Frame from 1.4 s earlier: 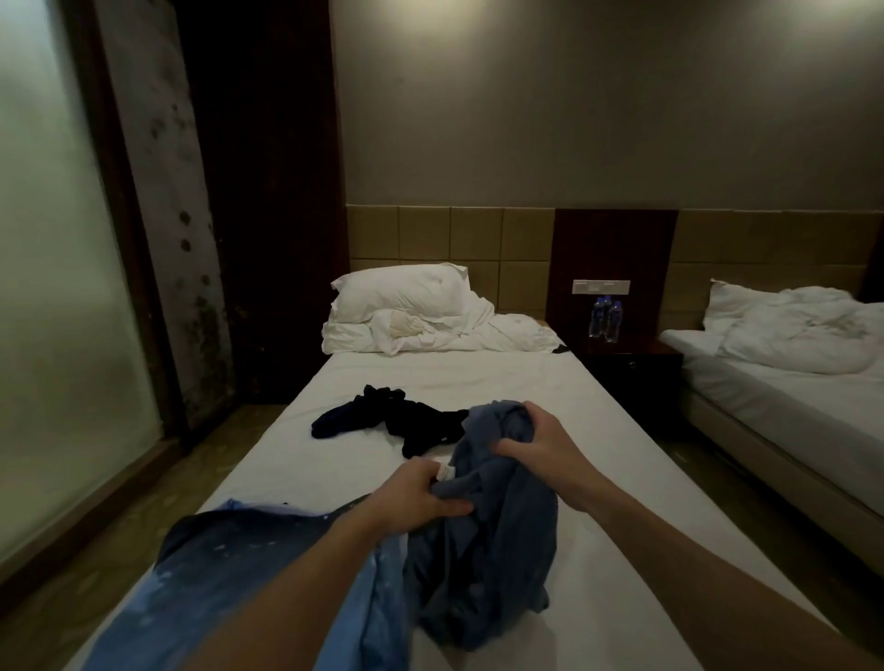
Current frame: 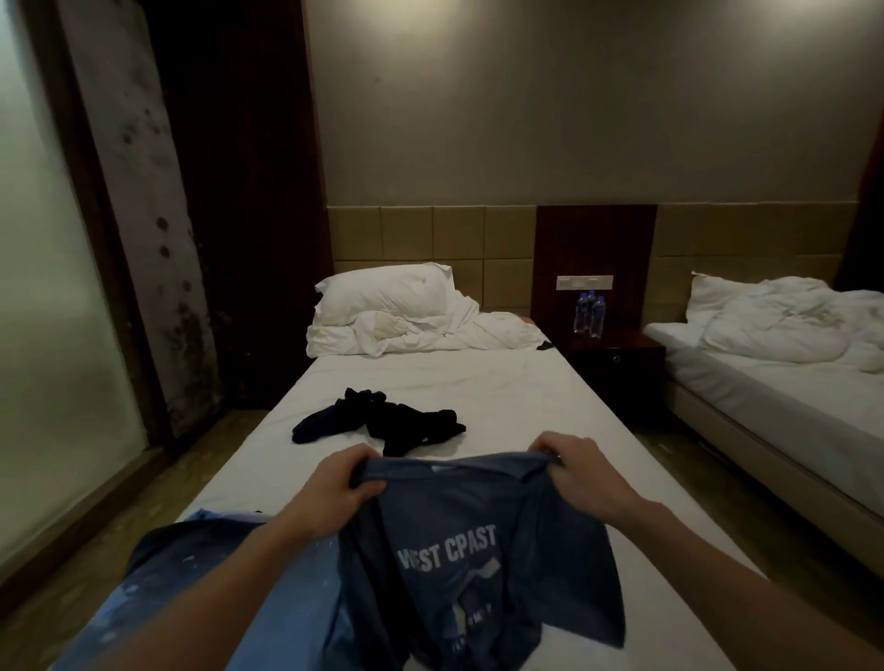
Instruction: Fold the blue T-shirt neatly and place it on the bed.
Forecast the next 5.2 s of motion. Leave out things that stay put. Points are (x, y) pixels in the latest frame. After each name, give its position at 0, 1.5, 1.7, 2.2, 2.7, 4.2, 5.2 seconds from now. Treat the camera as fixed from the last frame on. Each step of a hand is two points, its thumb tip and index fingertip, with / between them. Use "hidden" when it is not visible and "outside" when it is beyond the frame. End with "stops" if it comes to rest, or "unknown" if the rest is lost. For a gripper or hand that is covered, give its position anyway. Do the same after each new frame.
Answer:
slate blue printed T-shirt: (470, 567) (527, 540) (510, 529) (495, 558) (490, 562) (490, 550) (508, 618)
left hand: (383, 485)/(379, 476) (416, 323)/(398, 355) (433, 376)/(422, 399) (442, 454)/(434, 467) (438, 486)/(417, 469) (466, 551)/(456, 528) outside
right hand: (556, 465)/(534, 464) (624, 322)/(624, 324) (567, 366)/(580, 387) (527, 447)/(537, 462) (536, 471)/(562, 454) (457, 517)/(475, 500) outside

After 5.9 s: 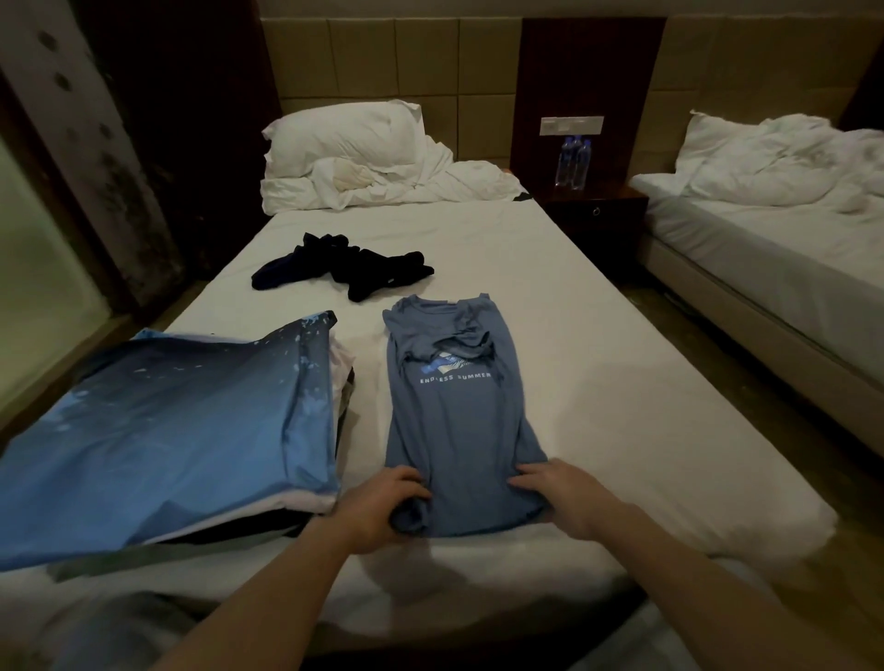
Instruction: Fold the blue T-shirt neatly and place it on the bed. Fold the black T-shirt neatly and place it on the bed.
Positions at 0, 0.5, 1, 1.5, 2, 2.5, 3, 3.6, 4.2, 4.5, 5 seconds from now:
slate blue printed T-shirt: (456, 408) (451, 401) (449, 350) (446, 304) (444, 336) (437, 293) (434, 274) (124, 426) (72, 397) (164, 413) (176, 375)
left hand: (414, 535)/(432, 488) (411, 500)/(421, 482) (398, 381)/(401, 373) (389, 275)/(388, 283) (404, 301)/(397, 304) (385, 259)/(385, 276) (349, 218)/(359, 243) outside (18, 271)/(21, 280) (187, 344)/(193, 318) (279, 296)/(277, 278)
right hand: (532, 514)/(506, 476) (537, 486)/(528, 484) (526, 390)/(528, 384) (496, 275)/(499, 274) (475, 300)/(479, 297) (481, 253)/(481, 254) (513, 202)/(519, 199) (390, 127)/(396, 111) (219, 257)/(227, 258) (237, 342)/(253, 309) (347, 296)/(360, 267)

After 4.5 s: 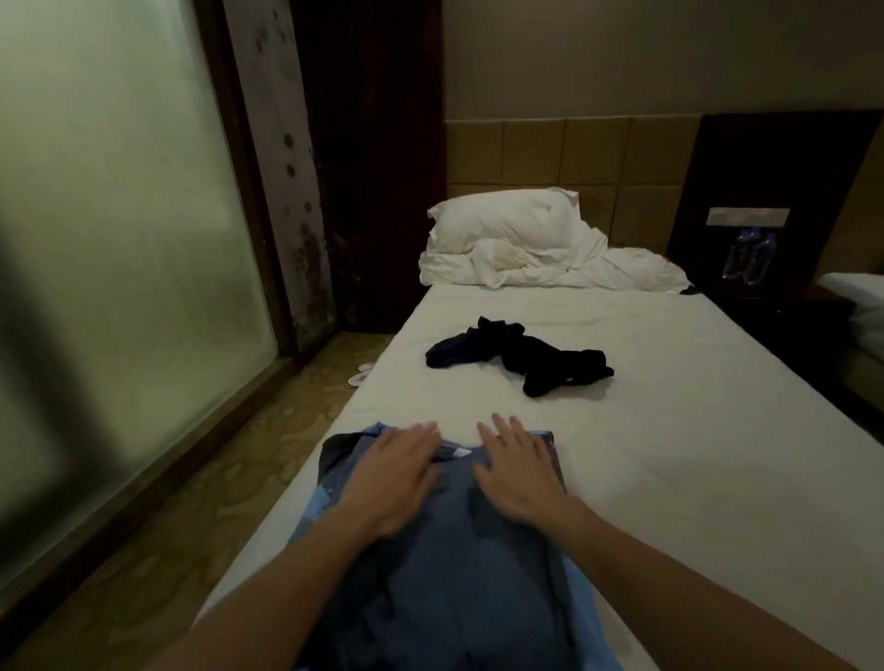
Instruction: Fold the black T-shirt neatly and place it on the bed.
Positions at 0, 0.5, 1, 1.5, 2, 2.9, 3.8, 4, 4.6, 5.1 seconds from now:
slate blue printed T-shirt: (449, 560) (462, 518) stops
black T-shirt: (552, 364) (552, 364) (552, 364) (564, 372) (696, 466) (802, 535) (758, 528) (792, 528) (741, 544) (782, 495)
left hand: (438, 458)/(436, 424) (511, 408)/(501, 383) (534, 386)/(527, 367) (566, 394)/(562, 383) (687, 407)/(688, 418) (807, 478)/(791, 451) (758, 484)/(734, 505) (774, 414)/(748, 395) (639, 449)/(651, 450) (678, 379)/(656, 373)
right hand: (475, 458)/(485, 419) (570, 412)/(581, 380) (532, 387)/(545, 359) (587, 357)/(591, 375) (737, 387)/(738, 392) outside outside outside outside/(841, 401) outside

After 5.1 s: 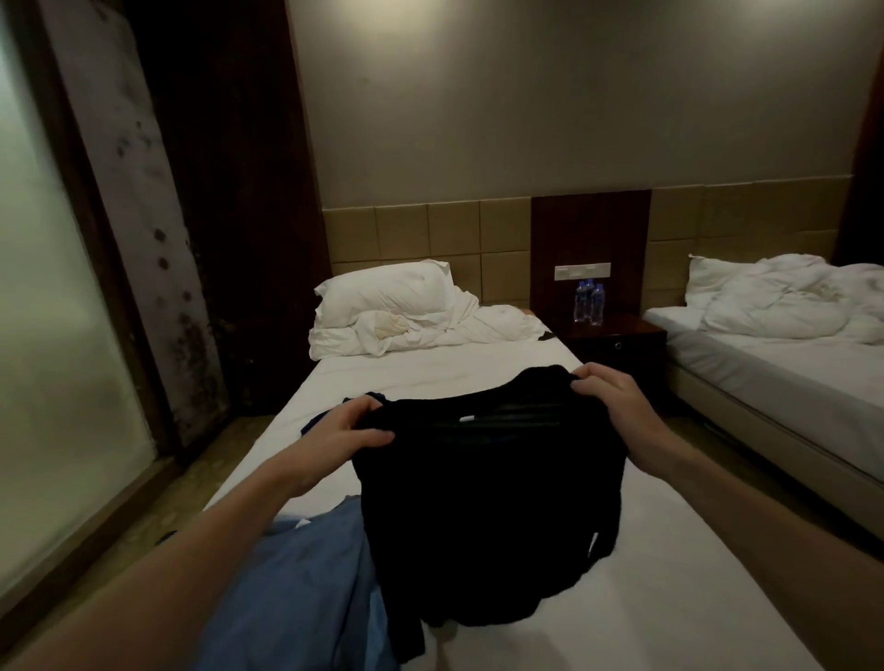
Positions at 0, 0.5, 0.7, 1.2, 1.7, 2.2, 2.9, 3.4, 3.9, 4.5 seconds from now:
black T-shirt: (486, 505) (505, 447) (524, 452) (530, 483) (501, 517) (497, 547) (518, 548) (509, 548) (500, 579) (550, 654)
left hand: (396, 433)/(392, 430) (349, 294)/(337, 327) (306, 169)/(299, 219) (403, 279)/(374, 308) (442, 408)/(431, 425) (439, 452)/(429, 459) (431, 457)/(420, 458) (470, 512)/(463, 496) (452, 562)/(440, 530) outside
right hand: (567, 384)/(560, 394) (681, 254)/(660, 263) (750, 147)/(736, 166) (633, 275)/(627, 290) (530, 399)/(534, 406) (523, 455)/(532, 453) (584, 452)/(589, 469) (504, 439)/(503, 459) (526, 529)/(527, 499) outside

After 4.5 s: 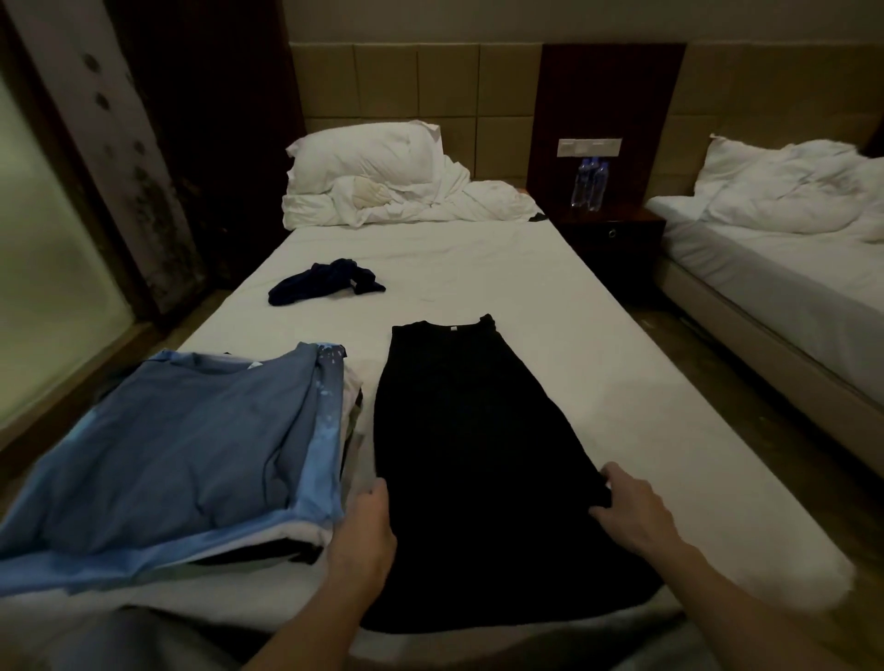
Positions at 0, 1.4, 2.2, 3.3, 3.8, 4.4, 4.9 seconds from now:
black T-shirt: (483, 477) (457, 322) (448, 322) (361, 430) outside (131, 432) (180, 367)
left hand: (382, 511)/(392, 499) (389, 321)/(388, 323) (400, 313)/(409, 313) (264, 215)/(280, 217) outside (237, 383)/(244, 360) (290, 339)/(286, 318)
right hand: (592, 510)/(599, 496) (523, 316)/(519, 309) (486, 302)/(488, 311) (553, 182)/(550, 176) (257, 210)/(266, 217) (249, 382)/(268, 352) (326, 323)/(342, 299)

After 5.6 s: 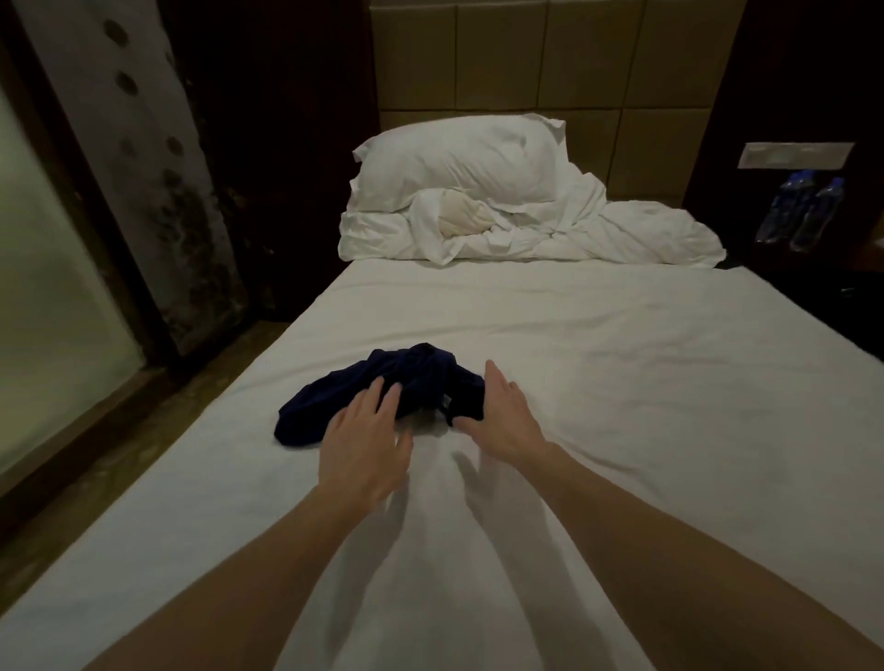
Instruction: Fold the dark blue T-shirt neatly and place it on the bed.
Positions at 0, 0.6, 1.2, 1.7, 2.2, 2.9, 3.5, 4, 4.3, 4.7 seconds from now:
navy printed T-shirt: (380, 390) (520, 523) hidden hidden hidden hidden hidden hidden hidden hidden
left hand: (412, 420)/(395, 372) (425, 402)/(435, 419) unknown
right hand: (457, 420)/(486, 378) (632, 451)/(617, 463) unknown

